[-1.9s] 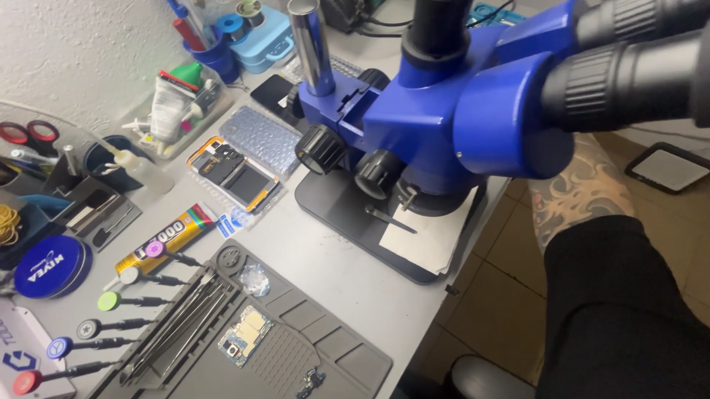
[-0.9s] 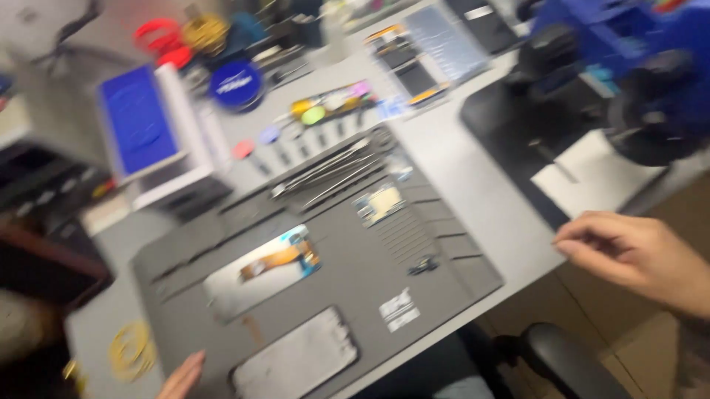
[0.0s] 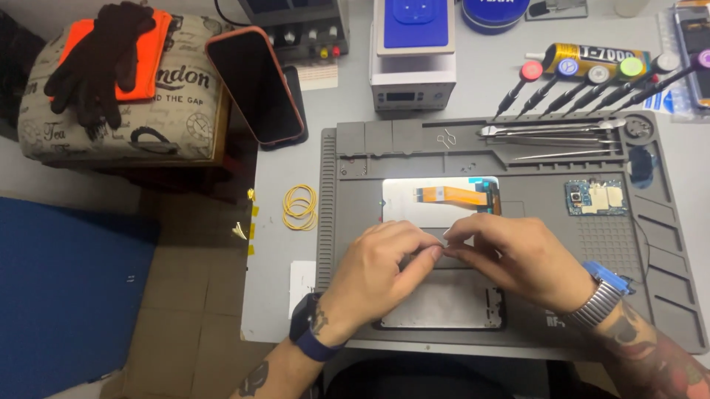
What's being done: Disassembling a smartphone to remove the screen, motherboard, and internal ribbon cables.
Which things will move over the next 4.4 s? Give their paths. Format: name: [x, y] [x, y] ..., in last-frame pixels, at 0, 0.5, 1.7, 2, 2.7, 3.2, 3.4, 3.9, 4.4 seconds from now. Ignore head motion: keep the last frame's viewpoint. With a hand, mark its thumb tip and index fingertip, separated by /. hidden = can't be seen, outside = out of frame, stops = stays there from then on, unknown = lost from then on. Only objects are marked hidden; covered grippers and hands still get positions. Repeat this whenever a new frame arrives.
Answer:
tiny thin black strip: [444, 248] [431, 254] [405, 284] [397, 290] hidden hidden hidden hidden hidden
left hand: [436, 252]/[439, 252] [424, 257]/[431, 258] [399, 297]/[396, 288] [352, 299]/[349, 295] [383, 318]/[376, 319] [386, 318]/[378, 308] [387, 317]/[378, 307] [388, 315]/[379, 301] [390, 315]/[380, 298]
right hand: [457, 254]/[455, 242] [442, 251]/[434, 250] [417, 274]/[418, 283] [403, 284]/[404, 290] [391, 289]/[396, 294] [389, 288]/[394, 287] [391, 279]/[390, 276] [386, 284]/[392, 273] [385, 284]/[393, 272]

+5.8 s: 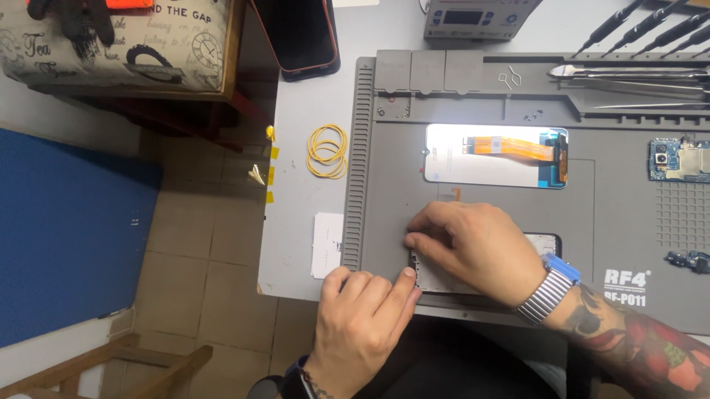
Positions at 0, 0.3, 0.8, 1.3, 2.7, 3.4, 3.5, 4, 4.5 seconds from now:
phone screen panel with orange ribbon cable: [496, 155] [496, 155] [496, 155] [496, 155] [490, 155] [489, 157] [491, 157] [491, 157] [514, 151]
left hand: [417, 285]/[410, 273] [418, 286]/[409, 282] [424, 291]/[401, 268] [446, 298]/[435, 236] [405, 173]/[405, 158] [404, 151]/[406, 162] [399, 151]/[389, 169] [408, 153]/[397, 159] [445, 148]/[432, 154]
right hand: [412, 241]/[419, 236] [428, 227]/[421, 222] [593, 272]/[590, 252] [583, 293]/[585, 277] [525, 198]/[539, 153] [518, 194]/[534, 129] [517, 193]/[530, 122] [518, 193]/[528, 123] [505, 197]/[508, 117]

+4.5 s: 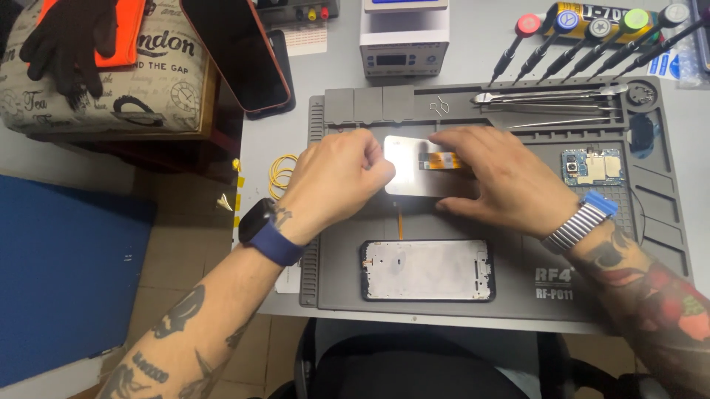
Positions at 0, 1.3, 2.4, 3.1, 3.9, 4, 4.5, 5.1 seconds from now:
phone screen panel with orange ribbon cable: [442, 167] [431, 160] [426, 166] [427, 167] [425, 169] [425, 170] [421, 173] [420, 177]
small white paper slip: [288, 279] [288, 279] [288, 279] [288, 279] [288, 279] [288, 279] [288, 279] [294, 260]
left hand: [379, 169]/[370, 174] [266, 189]/[272, 192] [320, 186]/[324, 193] [323, 156]/[329, 163] [304, 162]/[322, 159] [313, 175]/[329, 173] [283, 254]/[287, 272] [279, 276]/[277, 283]
right hand: [442, 208]/[433, 139] [438, 195]/[449, 125] [435, 197]/[441, 131] [435, 197]/[439, 132] [432, 201]/[434, 139] [432, 201]/[434, 139] [431, 206]/[432, 144] [429, 209]/[430, 147]

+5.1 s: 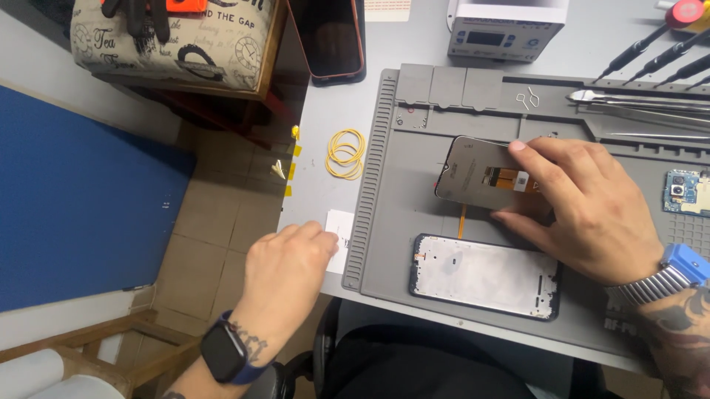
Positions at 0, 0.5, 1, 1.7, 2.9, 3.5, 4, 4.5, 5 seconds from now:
phone screen panel with orange ribbon cable: [497, 176] [500, 177] [504, 179] [504, 176] [524, 167] [532, 128] [503, 120] [473, 115] [504, 139]
left hand: [321, 254]/[319, 261] [321, 227]/[310, 233] [302, 224]/[314, 206] [150, 214]/[179, 253] [435, 161]/[390, 78] [552, 125]/[555, 125] [506, 98]/[552, 83] [444, 105]/[513, 62] [512, 120]/[510, 58]
right hand: [498, 212]/[518, 145] [499, 214]/[520, 147] [500, 215]/[522, 148] [499, 210]/[519, 147] [509, 209]/[579, 116] [595, 157]/[608, 99] [569, 163]/[568, 134] [530, 187]/[534, 178] [559, 158]/[544, 150]

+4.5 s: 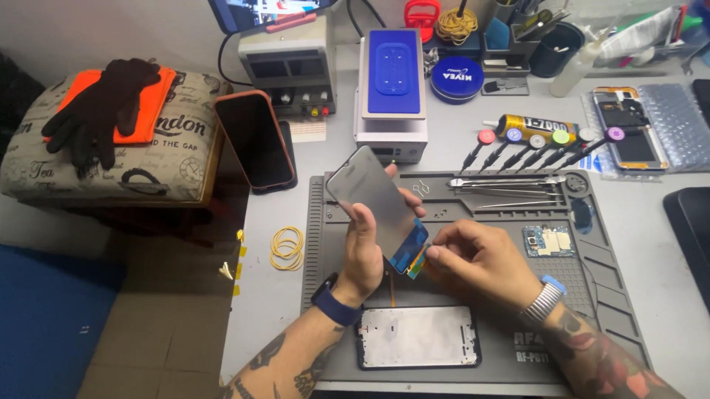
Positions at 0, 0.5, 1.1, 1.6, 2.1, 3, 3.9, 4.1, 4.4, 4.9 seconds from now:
phone screen panel with orange ribbon cable: [377, 207] [402, 222] [435, 256] stops
left hand: [351, 206]/[395, 170] [398, 212]/[392, 168] [370, 295]/[371, 271] [369, 293]/[377, 279] [380, 339]/[411, 330] [353, 323]/[402, 328] [379, 312]/[373, 311] [267, 296]/[264, 299] [161, 338]/[164, 330] [221, 298]/[205, 278]
right hand: [434, 253]/[436, 245] [446, 229]/[436, 224] [475, 240]/[465, 244] [469, 249]/[468, 238] [417, 336]/[411, 322] [410, 322]/[412, 328] [408, 315]/[393, 303] [431, 283]/[437, 235] [440, 288]/[443, 230] [440, 241]/[448, 245]

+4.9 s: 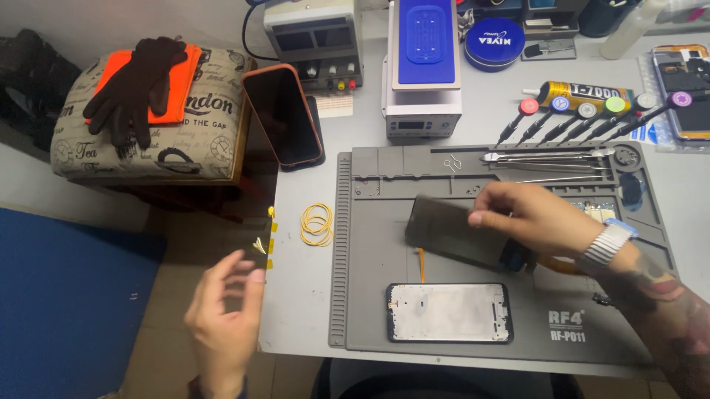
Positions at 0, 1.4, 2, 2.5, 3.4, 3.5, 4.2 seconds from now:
phone screen panel with orange ribbon cable: [466, 234] [437, 339] [441, 345] [447, 344] [438, 328] [447, 324] [468, 308]
left hand: [256, 273]/[241, 254] [375, 328]/[445, 250] [389, 341]/[456, 254] [377, 340]/[455, 260] [359, 271]/[434, 244] [366, 269]/[435, 241] [415, 274]/[416, 222]
right hand: [472, 220]/[481, 225] [463, 282]/[474, 301] [496, 304]/[482, 310] [483, 285]/[497, 278] [457, 304]/[486, 345] [468, 305]/[470, 333] [491, 319]/[489, 300]

